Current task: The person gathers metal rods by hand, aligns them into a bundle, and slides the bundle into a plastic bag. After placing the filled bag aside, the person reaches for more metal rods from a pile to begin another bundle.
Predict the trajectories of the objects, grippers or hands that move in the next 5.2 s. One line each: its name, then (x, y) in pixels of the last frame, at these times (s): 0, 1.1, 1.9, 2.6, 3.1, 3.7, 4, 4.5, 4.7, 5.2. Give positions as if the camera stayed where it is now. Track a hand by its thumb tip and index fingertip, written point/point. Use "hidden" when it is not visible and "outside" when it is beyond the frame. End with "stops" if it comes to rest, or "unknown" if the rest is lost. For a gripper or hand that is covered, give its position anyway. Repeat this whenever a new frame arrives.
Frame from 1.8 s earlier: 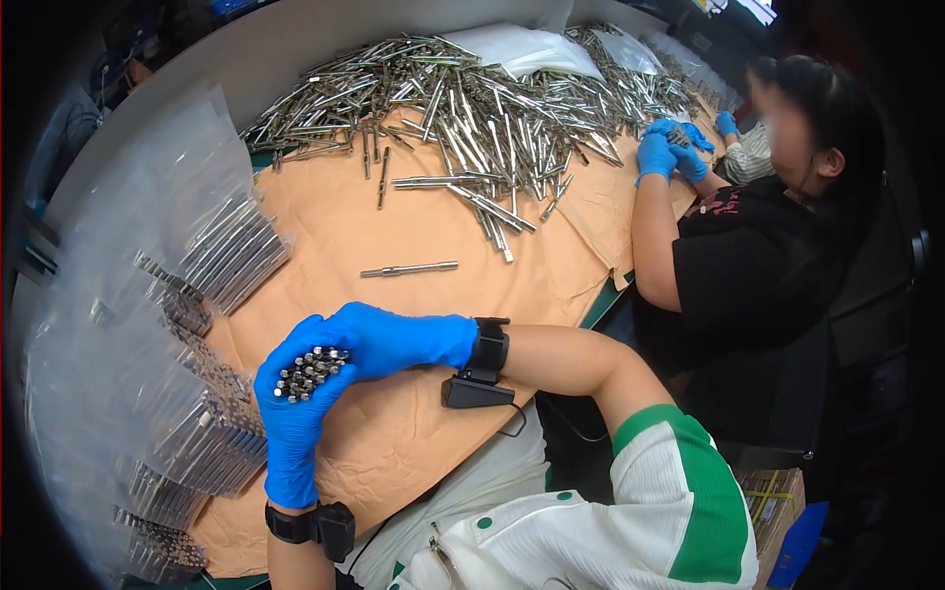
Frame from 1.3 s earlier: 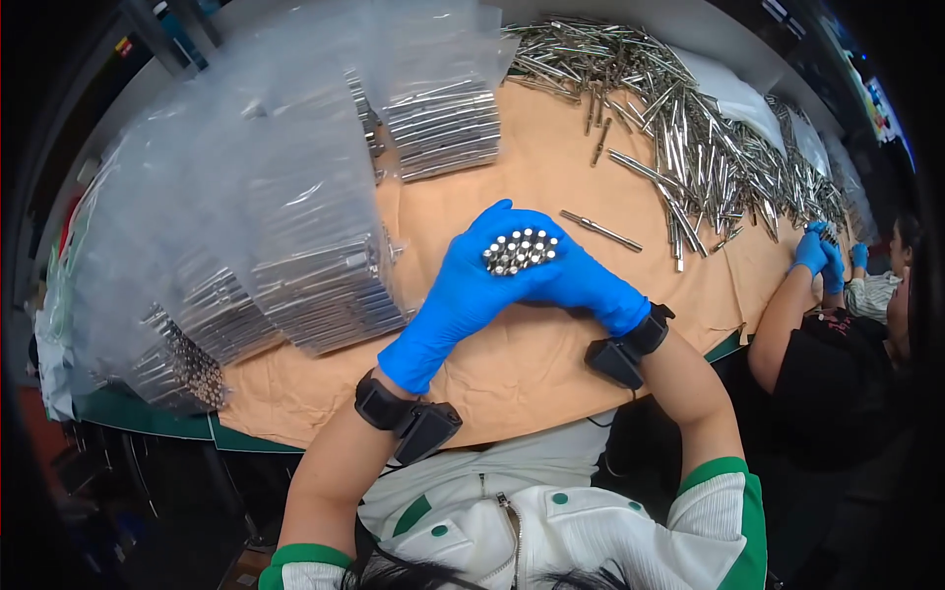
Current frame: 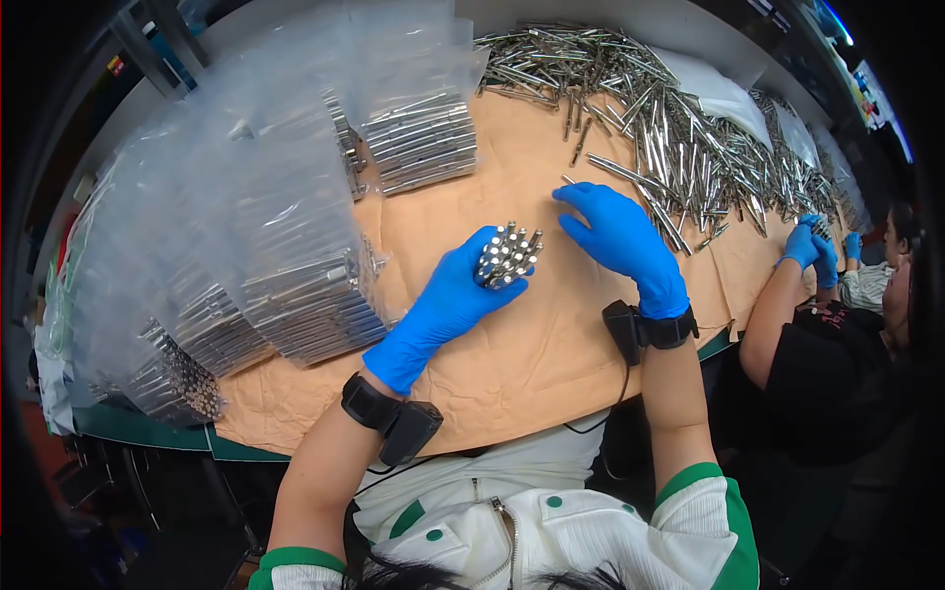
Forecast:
bundle of metal rods: (508, 257) (471, 250) (487, 232) (471, 251) (476, 251) (476, 254) (482, 253) stops
left hand: (526, 281)/(521, 244) (479, 247)/(482, 238) (493, 253)/(488, 233) (468, 245)/(470, 237) (476, 246)/(475, 235) (474, 247)/(475, 238) (480, 252)/(479, 242) (478, 249)/(482, 245) (477, 247)/(481, 237) (469, 245)/(483, 229)
right hand: (562, 218)/(559, 192) (498, 254)/(471, 237) (486, 259)/(474, 235) (500, 256)/(471, 237) (497, 250)/(474, 237) (494, 257)/(470, 242) (500, 256)/(476, 244) (501, 249)/(476, 246) (508, 236)/(478, 231) (513, 229)/(490, 225)

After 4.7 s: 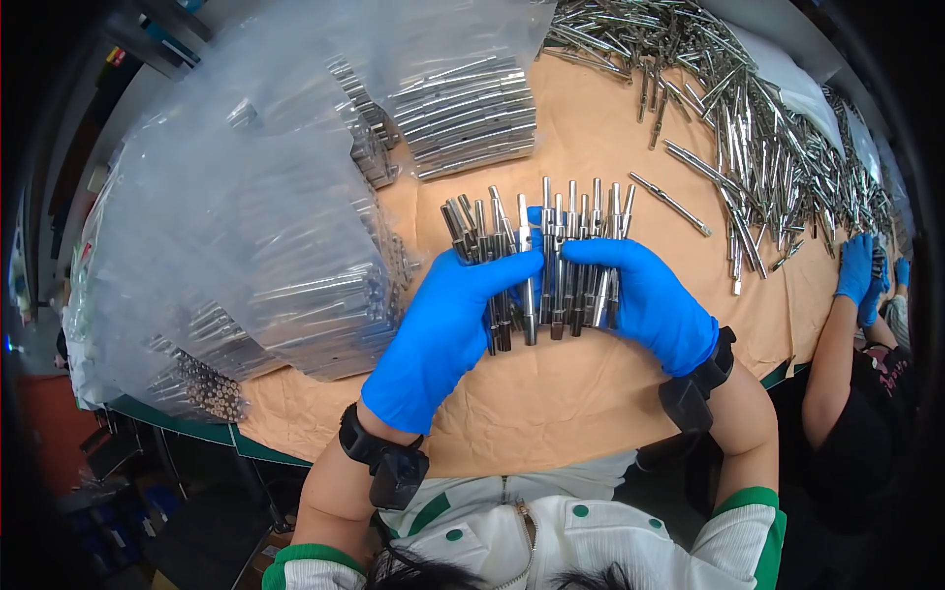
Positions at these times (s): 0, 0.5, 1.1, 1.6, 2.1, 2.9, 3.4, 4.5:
bundle of metal rods: (539, 258) (542, 257) (550, 249) (555, 244) (551, 245) (540, 256) (545, 243) (540, 243)
left hand: (536, 256)/(540, 240) (527, 254)/(544, 231) (469, 195)/(530, 193) (460, 195)/(529, 196) (511, 232)/(532, 223) (520, 248)/(517, 231) (523, 234)/(517, 219) (553, 273)/(541, 215)
right hand: (576, 247)/(538, 233) (581, 235)/(552, 223) (591, 230)/(563, 227) (595, 220)/(570, 215) (583, 231)/(560, 221) (572, 245)/(547, 217) (587, 212)/(557, 196) (542, 236)/(524, 191)

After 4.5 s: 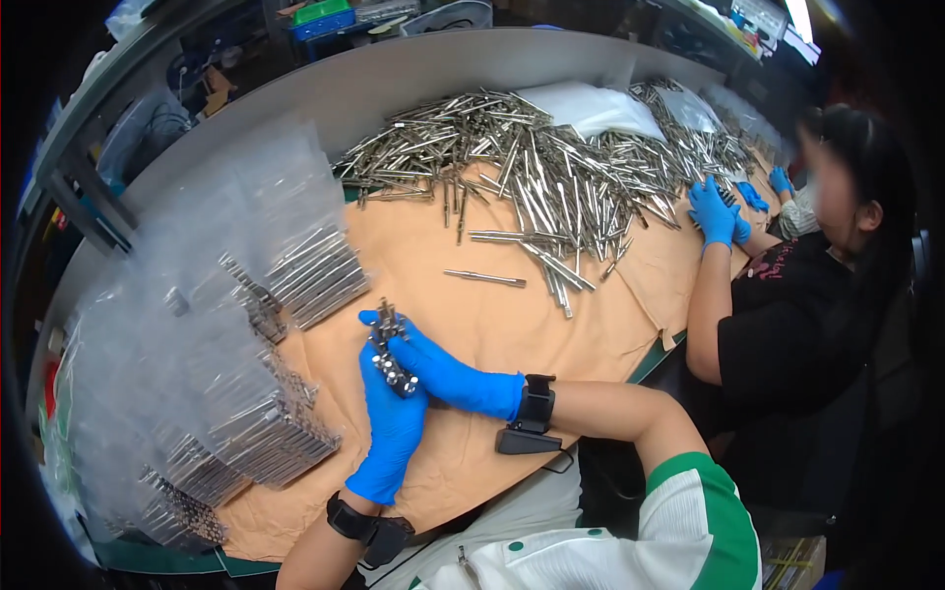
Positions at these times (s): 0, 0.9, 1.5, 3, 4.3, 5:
bundle of metal rods: (391, 351) (369, 373) (371, 390) (457, 409) (568, 337) (572, 334)
clear plastic bag: hidden (593, 109) (581, 110) (450, 329) (449, 307) (444, 354)
left hand: (411, 369)/(388, 332) (398, 369)/(383, 354) (406, 390)/(381, 371) (475, 430)/(471, 380) (504, 352)/(493, 330) (441, 384)/(432, 390)
right hand: (383, 346)/(371, 319) (575, 116)/(581, 112) (565, 123)/(570, 123) (440, 451)/(399, 382) (542, 341)/(555, 311) (554, 324)/(561, 305)

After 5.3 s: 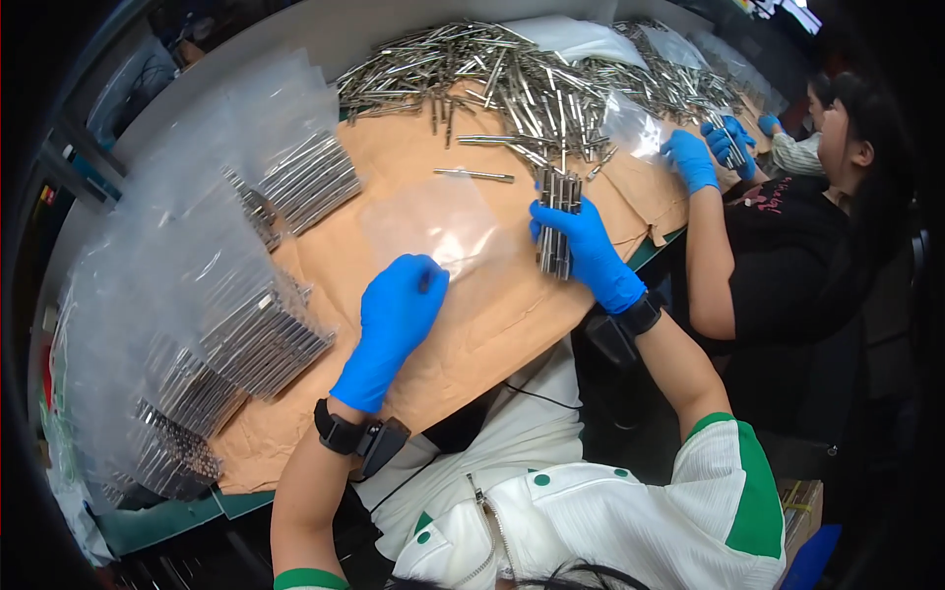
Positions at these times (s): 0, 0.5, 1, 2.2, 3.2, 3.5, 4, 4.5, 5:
bundle of metal rods: (557, 221) (490, 304) (478, 311) (471, 278) (362, 237) (348, 206) (323, 221) stops
clear plastic bag: (436, 236) (400, 224) (396, 245) (410, 251) (346, 212) (321, 163) (319, 181) stops
second bundle of metal rods: hidden hidden hidden hidden hidden hidden hidden (485, 136) (475, 176)
left hand: (448, 274)/(437, 283) (437, 276)/(435, 255) (466, 300)/(477, 275) (423, 298)/(419, 291) (327, 190)/(328, 212) (264, 137)/(263, 154) (346, 189)/(340, 177) (383, 211)/(373, 200) (417, 245)/(403, 228)
right hand: (541, 212)/(541, 193) (477, 323)/(456, 276) (441, 311)/(437, 300) (450, 259)/(437, 266) (409, 190)/(394, 178) (360, 119)/(353, 108) (419, 57)/(413, 51) (511, 140)/(509, 137) (506, 179)/(501, 176)

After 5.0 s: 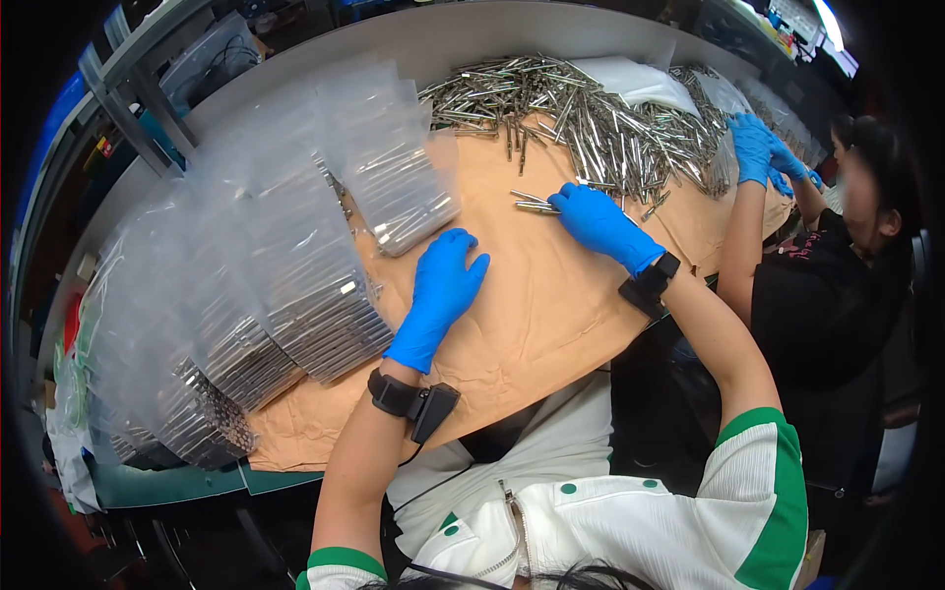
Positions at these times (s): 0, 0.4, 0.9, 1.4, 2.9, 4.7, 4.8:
second bundle of metal rods: (540, 204) (523, 233) (491, 246) (511, 251) (470, 252) (410, 258) (426, 256)
left hand: (486, 260)/(474, 242) (507, 261)/(504, 221) (514, 256)/(523, 240) (519, 265)/(529, 256) (490, 244)/(505, 244) (445, 246)/(442, 223) (450, 250)/(448, 222)
right hand: (568, 210)/(564, 207) (552, 245)/(544, 238) (596, 216)/(612, 205) (607, 212)/(606, 209) (576, 237)/(574, 225) (486, 248)/(471, 233) (485, 254)/(472, 239)

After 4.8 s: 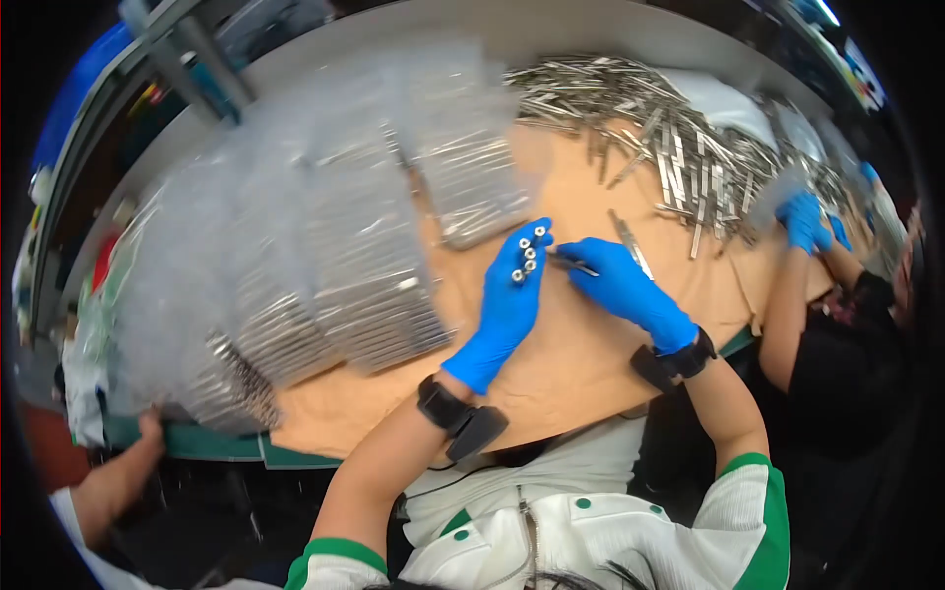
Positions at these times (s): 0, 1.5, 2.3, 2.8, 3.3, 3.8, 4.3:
second bundle of metal rods: (527, 257) (559, 247) (564, 254) (572, 254) (603, 272) (571, 250) (598, 267)
left hand: (553, 257)/(557, 227) (578, 256)/(579, 249) (579, 257)/(578, 253) (587, 261)/(582, 259) (594, 274)/(595, 250) (585, 257)/(581, 232) (601, 284)/(603, 256)
right hand: (585, 269)/(575, 250) (646, 171)/(663, 189) (646, 157)/(654, 151) (651, 158)/(652, 152) (618, 244)/(609, 254) (610, 230)/(592, 218) (598, 265)/(582, 227)

